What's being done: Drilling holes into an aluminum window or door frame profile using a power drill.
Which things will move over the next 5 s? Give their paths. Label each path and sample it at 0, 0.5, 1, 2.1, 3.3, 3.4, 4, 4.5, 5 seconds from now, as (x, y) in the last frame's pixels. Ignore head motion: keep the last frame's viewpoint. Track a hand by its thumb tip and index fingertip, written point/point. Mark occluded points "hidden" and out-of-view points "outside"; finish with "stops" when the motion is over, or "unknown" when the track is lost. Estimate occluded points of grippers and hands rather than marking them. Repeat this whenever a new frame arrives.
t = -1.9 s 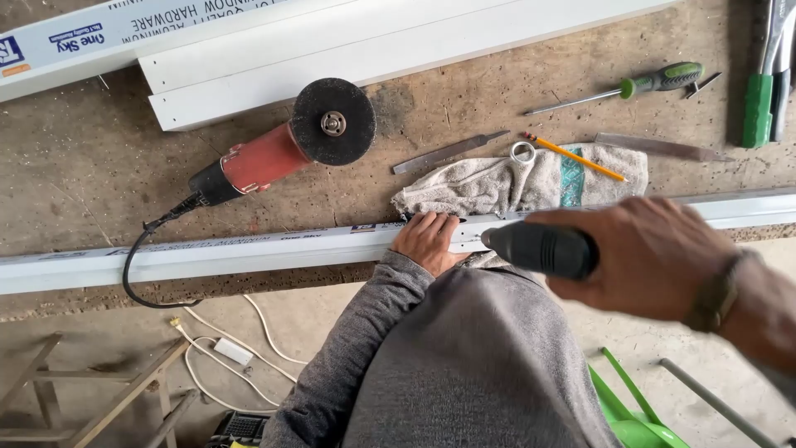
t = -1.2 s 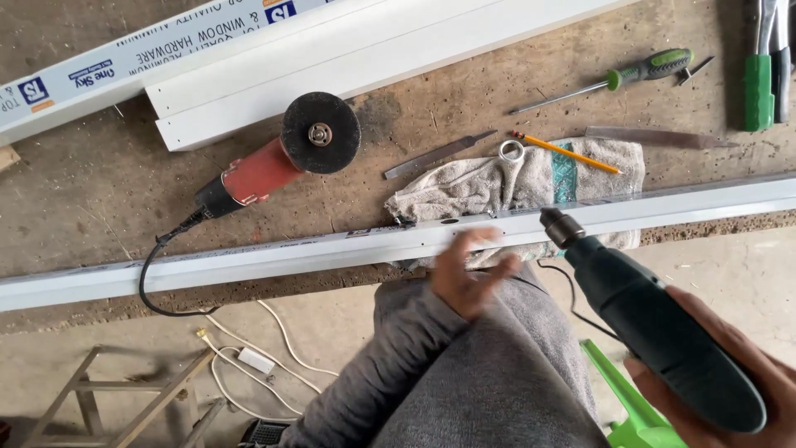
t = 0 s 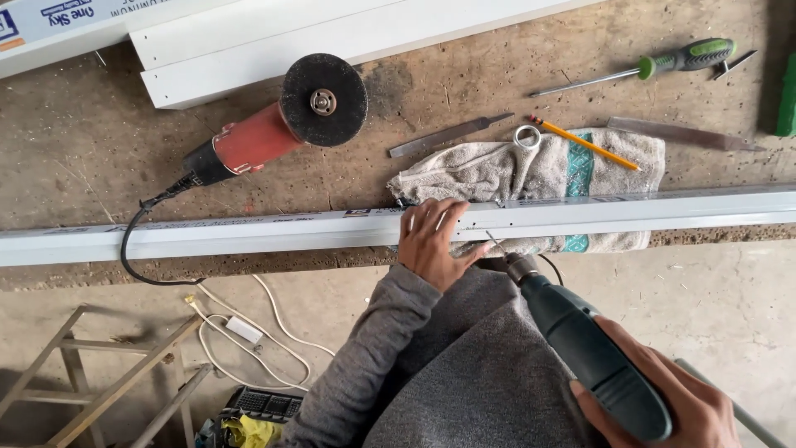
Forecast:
dark green power drill: (582, 348) (557, 326) (550, 323) (536, 306) (531, 293) (532, 296) (530, 300) stops
left hand: (488, 246)/(463, 205) (484, 228)/(466, 207) (482, 229)/(466, 207) (471, 244)/(457, 204) (466, 243)/(459, 203) (467, 243)/(458, 202) (466, 242)/(458, 203) (458, 225)/(458, 204) (468, 243)/(460, 204)
right hand: (579, 386)/(599, 315) (556, 370)/(568, 291) (552, 365)/(561, 286) (535, 361)/(538, 255) (539, 336)/(531, 249) (536, 344)/(534, 251) (535, 356)/(533, 254) (536, 352)/(537, 255) (525, 352)/(539, 259)

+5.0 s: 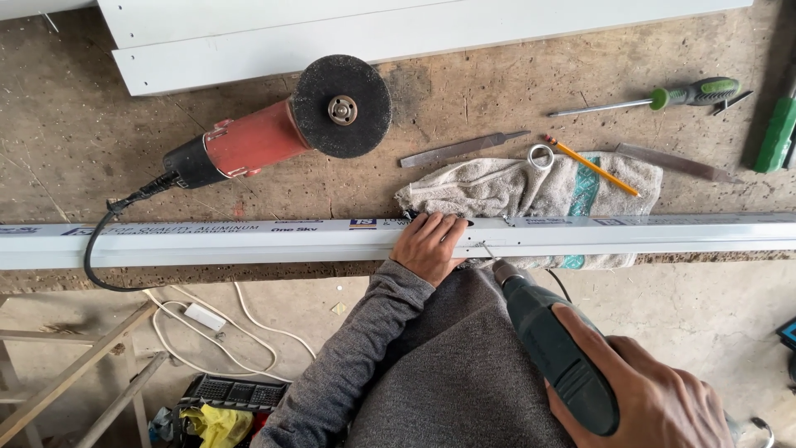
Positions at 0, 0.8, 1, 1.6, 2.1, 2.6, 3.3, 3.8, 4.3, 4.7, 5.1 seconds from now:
dark green power drill: (553, 342) (551, 348) (549, 350) (540, 353) (540, 351) (541, 351) (540, 348) (539, 328) (555, 299) (555, 257) (552, 273)
right hand: (545, 389)/(560, 296) (545, 396)/(558, 306) (542, 397)/(556, 304) (529, 409)/(546, 308) (527, 420)/(543, 312) (525, 408)/(541, 309) (531, 436)/(536, 309) (545, 396)/(536, 294) (558, 339)/(552, 264) (556, 291)/(553, 243) (555, 308)/(555, 259)

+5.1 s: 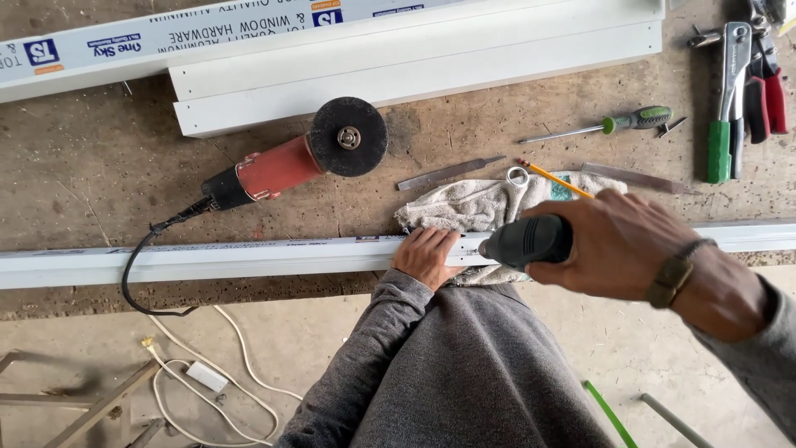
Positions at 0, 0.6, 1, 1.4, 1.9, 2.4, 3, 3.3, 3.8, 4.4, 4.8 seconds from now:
dark green power drill: (526, 243) (742, 295) (657, 329) (631, 325) (595, 292) (575, 292) (576, 287) (574, 289) (555, 285) (553, 275) (535, 269)
long white aluminum profile: (391, 253) (412, 260) (412, 260) (412, 260) (393, 260) (392, 260) (392, 259) (391, 261) (381, 259) stops
left hand: (467, 268)/(455, 232) (538, 284)/(508, 237) (565, 242)/(614, 271) (554, 254)/(577, 277) (491, 269)/(451, 236) (484, 262)/(452, 238) (485, 263)/(452, 237) (484, 264)/(453, 239) (468, 276)/(445, 236) stops
right hand: (532, 270)/(528, 234) (754, 341)/(768, 262) (667, 393)/(675, 294) (649, 372)/(641, 304) (618, 327)/(599, 265) (601, 326)/(573, 258) (604, 326)/(569, 253) (602, 327)/(566, 255) (584, 317)/(538, 248) (587, 308)/(536, 241) (549, 301)/(512, 241)

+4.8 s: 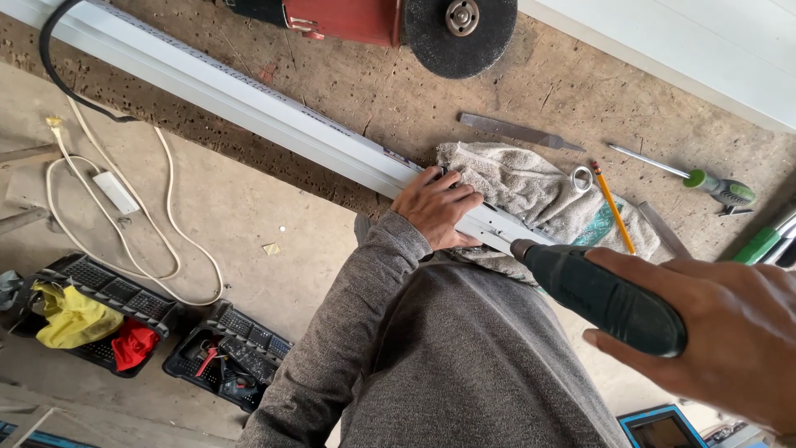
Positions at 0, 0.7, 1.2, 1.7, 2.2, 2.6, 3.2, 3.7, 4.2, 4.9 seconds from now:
dark green power drill: (597, 295) (584, 264) (586, 251) (574, 230) (594, 232) (595, 222) (589, 221) (581, 213) (584, 202) (600, 188)
right hand: (593, 334)/(587, 251) (594, 308)/(573, 224) (600, 290)/(567, 219) (593, 274)/(588, 244) (584, 271)/(571, 230) (594, 267)/(563, 211) (586, 262)/(559, 211) (577, 260)/(558, 202) (576, 246)/(561, 204) (603, 240)/(578, 173)

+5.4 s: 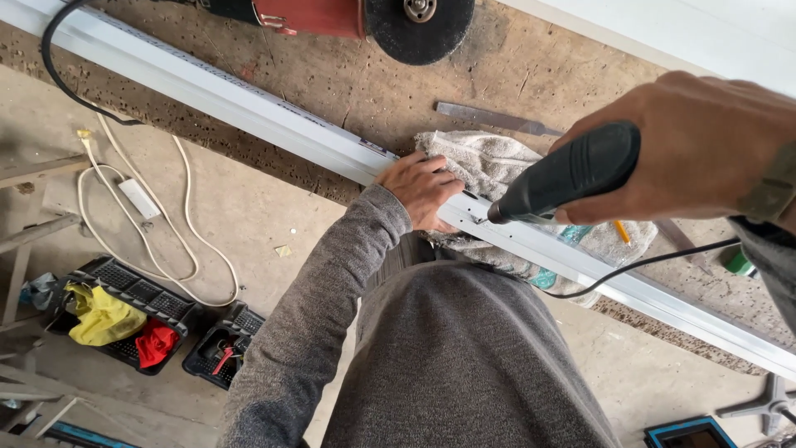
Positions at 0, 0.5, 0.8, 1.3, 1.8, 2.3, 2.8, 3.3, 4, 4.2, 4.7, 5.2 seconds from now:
dark green power drill: (566, 173) (567, 174) (562, 174) (561, 186) (560, 183) (567, 198) (564, 226) (568, 174) (572, 169) (575, 180) (582, 192) (561, 220)
left hand: (457, 241)/(454, 187) (456, 238)/(455, 184) (455, 237)/(455, 184) (455, 234)/(453, 186) (453, 235)/(454, 185) (454, 236)/(452, 187) (454, 237)/(450, 187) (454, 238)/(452, 185) (464, 236)/(456, 181) (467, 194)/(443, 195) (469, 186)/(447, 189) (468, 182)/(447, 182)
right hand: (567, 225)/(545, 168) (568, 226)/(545, 163) (558, 226)/(543, 163) (548, 231)/(546, 180) (547, 230)/(540, 179) (551, 240)/(549, 189) (545, 271)/(540, 212) (553, 215)/(557, 177) (561, 209)/(556, 172) (564, 221)/(559, 185) (566, 231)/(567, 194) (545, 268)/(537, 203)

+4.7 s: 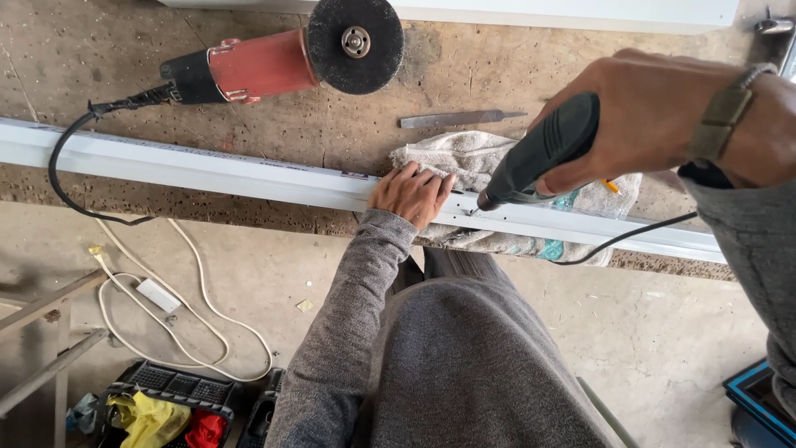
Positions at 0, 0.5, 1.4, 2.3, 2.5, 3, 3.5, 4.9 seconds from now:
dark green power drill: (542, 149) (531, 178) (515, 221) (497, 304) (493, 312) (502, 315) (638, 362) (589, 321)
long white aluminum profile: (374, 194) (374, 193) (376, 194) (380, 191) (380, 191) (381, 191) (383, 191) (398, 188)
left hand: (452, 183)/(434, 192) (450, 179)/(432, 186) (448, 176)/(434, 189) (447, 175)/(435, 184) (448, 173)/(434, 183) (445, 173)/(428, 189) (446, 170)/(429, 186) (499, 224)/(480, 181)
right hand: (540, 187)/(532, 156) (531, 224)/(507, 171) (523, 252)/(503, 209) (488, 344)/(512, 282) (482, 350)/(511, 293) (489, 352)/(527, 299) (617, 394)/(661, 345) (575, 351)/(614, 302)

